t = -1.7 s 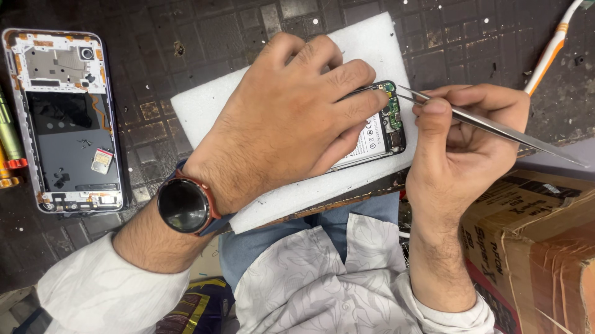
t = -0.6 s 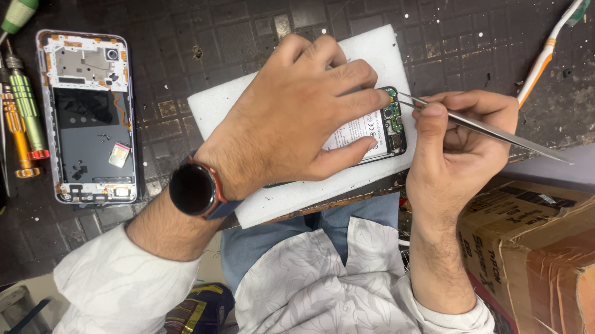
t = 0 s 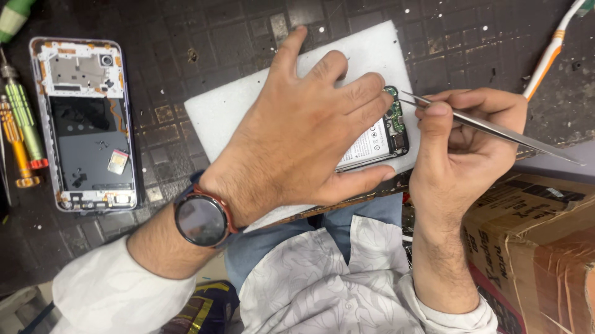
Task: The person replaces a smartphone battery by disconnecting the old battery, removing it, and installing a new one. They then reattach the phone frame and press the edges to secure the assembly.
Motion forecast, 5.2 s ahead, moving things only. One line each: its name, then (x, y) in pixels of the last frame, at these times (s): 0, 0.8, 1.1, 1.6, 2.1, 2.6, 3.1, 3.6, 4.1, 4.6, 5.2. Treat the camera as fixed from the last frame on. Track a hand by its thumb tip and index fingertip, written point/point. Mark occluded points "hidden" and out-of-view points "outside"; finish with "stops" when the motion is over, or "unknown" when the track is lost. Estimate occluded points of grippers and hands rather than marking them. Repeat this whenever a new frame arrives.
opened smartphone chassis with circuit boards: (330, 141) (330, 141) (330, 141) (330, 141) (330, 141) (336, 139) (327, 133) (286, 101) (323, 138) (408, 142) (371, 126)
white Motvi battery with green sticker: (358, 141) (358, 141) (358, 141) (358, 141) (358, 141) (362, 139) (352, 132) (304, 96) (334, 138) (423, 177) (400, 156)
silver metal tweezers: (488, 128) (492, 129) (493, 128) (488, 126) (494, 129) (503, 142) (547, 139) (554, 134) (545, 132) (489, 132) (486, 121)
left hand: (388, 175)/(375, 96) (373, 190)/(379, 97) (373, 188)/(384, 97) (367, 186)/(381, 95) (375, 178)/(393, 99) (379, 186)/(388, 89) (374, 181)/(358, 99) (407, 106)/(360, 37) (308, 97)/(337, 76) (413, 208)/(419, 136) (365, 177)/(362, 116)
right hand: (436, 99)/(458, 110) (441, 99)/(463, 111) (440, 98)/(462, 107) (438, 100)/(461, 109) (449, 102)/(468, 109) (455, 115)/(479, 114) (512, 125)/(491, 117) (539, 138)/(481, 140) (512, 130)/(480, 130) (475, 144)/(442, 126) (456, 126)/(440, 119)

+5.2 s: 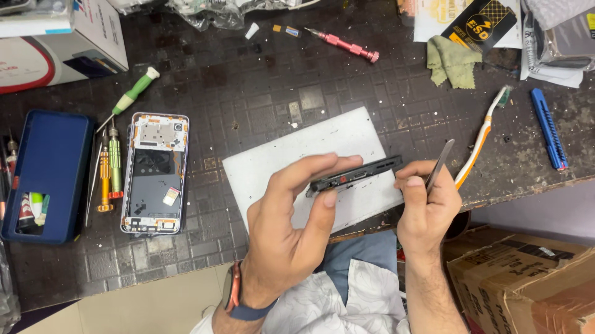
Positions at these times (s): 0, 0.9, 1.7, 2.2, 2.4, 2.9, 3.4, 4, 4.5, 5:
opened smartphone chassis with circuit boards: (353, 176) (357, 200) (363, 201) (354, 183) (322, 144) (260, 115) (289, 196) (349, 251) (293, 197) (274, 172)
white Motvi battery with green sticker: (355, 183) hidden (362, 213) (372, 185) (381, 159) (360, 158) (363, 151) stops
silver metal tweezers: (435, 173) (433, 174) (436, 172) (439, 154) (413, 144) (412, 140) (415, 134) stops
left hand: (332, 191)/(328, 157) (334, 206)/(343, 182) (331, 208)/(340, 188) (332, 184)/(334, 165) (307, 151)/(307, 138) (241, 112)/(248, 101) (267, 164)/(285, 157) (309, 181)/(352, 181) (325, 191)/(310, 150) (271, 141)/(299, 144)
right hand: (414, 176)/(405, 173) (411, 175)/(403, 176) (415, 174)/(407, 174) (415, 170)/(414, 163) (400, 163)/(411, 141) (392, 166)/(402, 137) (394, 166)/(415, 148) (397, 215)/(398, 165) (353, 215)/(373, 175) (346, 187)/(347, 165)

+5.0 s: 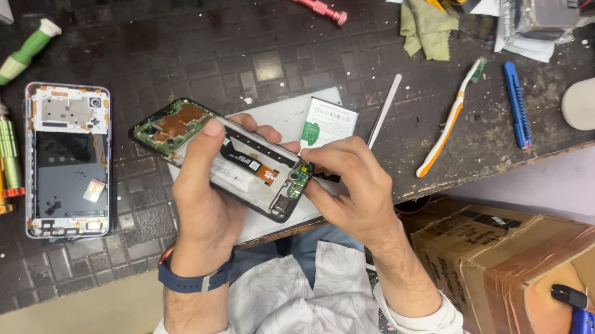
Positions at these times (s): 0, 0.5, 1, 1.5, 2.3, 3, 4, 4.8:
opened smartphone chassis with circuit boards: (223, 160) (223, 158) (225, 159) (227, 160) (224, 158) (208, 150) (225, 147) (235, 152)
white Motvi battery with green sticker: (327, 130) (327, 130) (327, 130) (327, 130) (327, 130) (325, 136) (407, 141) (355, 159)
left hand: (214, 126)/(253, 127) (213, 120)/(253, 125) (214, 120)/(256, 128) (215, 120)/(256, 128) (219, 123)/(255, 125) (115, 127)/(256, 97) (161, 122)/(251, 96) (187, 118)/(268, 105)
right hand: (310, 175)/(312, 152) (314, 173)/(306, 159) (318, 172)/(306, 162) (315, 172)/(307, 165) (315, 172)/(304, 165) (319, 149)/(347, 95) (429, 139)/(461, 115) (347, 165)/(362, 150)

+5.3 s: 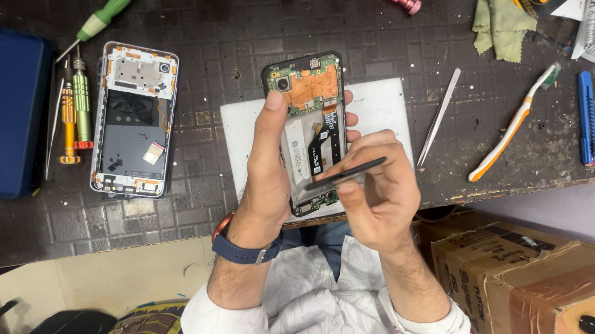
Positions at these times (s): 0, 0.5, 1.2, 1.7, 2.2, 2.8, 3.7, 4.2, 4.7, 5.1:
opened smartphone chassis with circuit boards: (307, 135) (306, 134) (304, 136) (305, 137) (309, 138) (309, 137) (309, 134) (299, 136) (295, 140) (294, 140)
white Motvi battery with green sticker: (342, 176) (323, 166) (315, 158) (315, 157) (317, 159) (317, 159) (319, 154) (309, 159) (305, 163) (305, 162)
left hand: (266, 94)/(335, 88) (260, 97)/(329, 88) (283, 112)/(329, 89) (301, 136)/(336, 93) (308, 125)/(337, 100) (310, 117)/(340, 103) (305, 122)/(337, 108) (309, 110)/(334, 106) (302, 114)/(328, 115) (298, 111)/(328, 111)
right hand: (345, 182)/(353, 163) (329, 171)/(350, 139) (330, 168)/(347, 118) (322, 166)/(344, 115) (325, 164)/(333, 115) (328, 166)/(328, 118) (337, 154)/(338, 110) (389, 148)/(380, 136) (396, 145)/(374, 147) (396, 148)/(370, 154)

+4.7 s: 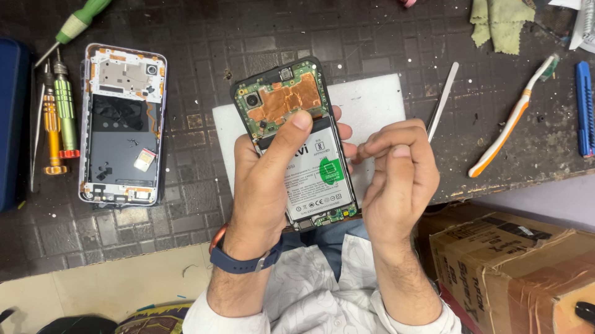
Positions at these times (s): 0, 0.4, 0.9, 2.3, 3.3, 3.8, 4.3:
opened smartphone chassis with circuit boards: (295, 145) (294, 145) (294, 149) (304, 165) (304, 172) (300, 181) (296, 197)
white Motvi battery with green sticker: (305, 168) (305, 167) (304, 171) (317, 180) (328, 184) (323, 192) (319, 201)
left hand: (300, 119)/(327, 117) (297, 115)/(327, 113) (293, 116)/(323, 110) (296, 123)/(325, 112) (276, 157)/(302, 107) (267, 173)/(293, 116) (291, 197)/(287, 149)
right hand: (397, 146)/(375, 148) (397, 149)/(370, 155) (389, 160)/(367, 164) (389, 173)/(369, 181) (455, 163)/(418, 150) (482, 170)/(437, 150) (511, 184)/(476, 160)

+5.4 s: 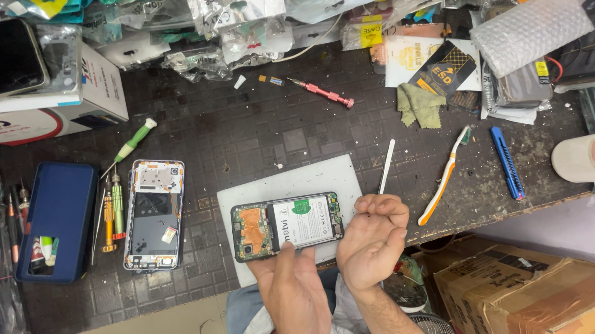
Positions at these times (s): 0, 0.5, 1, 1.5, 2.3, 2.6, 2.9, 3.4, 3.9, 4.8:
left hand: (289, 243)/(256, 218) (295, 237)/(259, 215) (306, 254)/(261, 233) (292, 291)/(271, 256) (293, 255)/(264, 225) (294, 252)/(263, 223) (298, 249)/(258, 215) (310, 248)/(259, 223) stops
right hand: (403, 227)/(381, 212) (403, 228)/(380, 213) (404, 230)/(383, 215) (403, 229)/(380, 217) (398, 226)/(376, 216) (400, 227)/(379, 213) (398, 226)/(376, 215) (386, 220)/(371, 212) (333, 218)/(328, 191) (354, 227)/(362, 193)

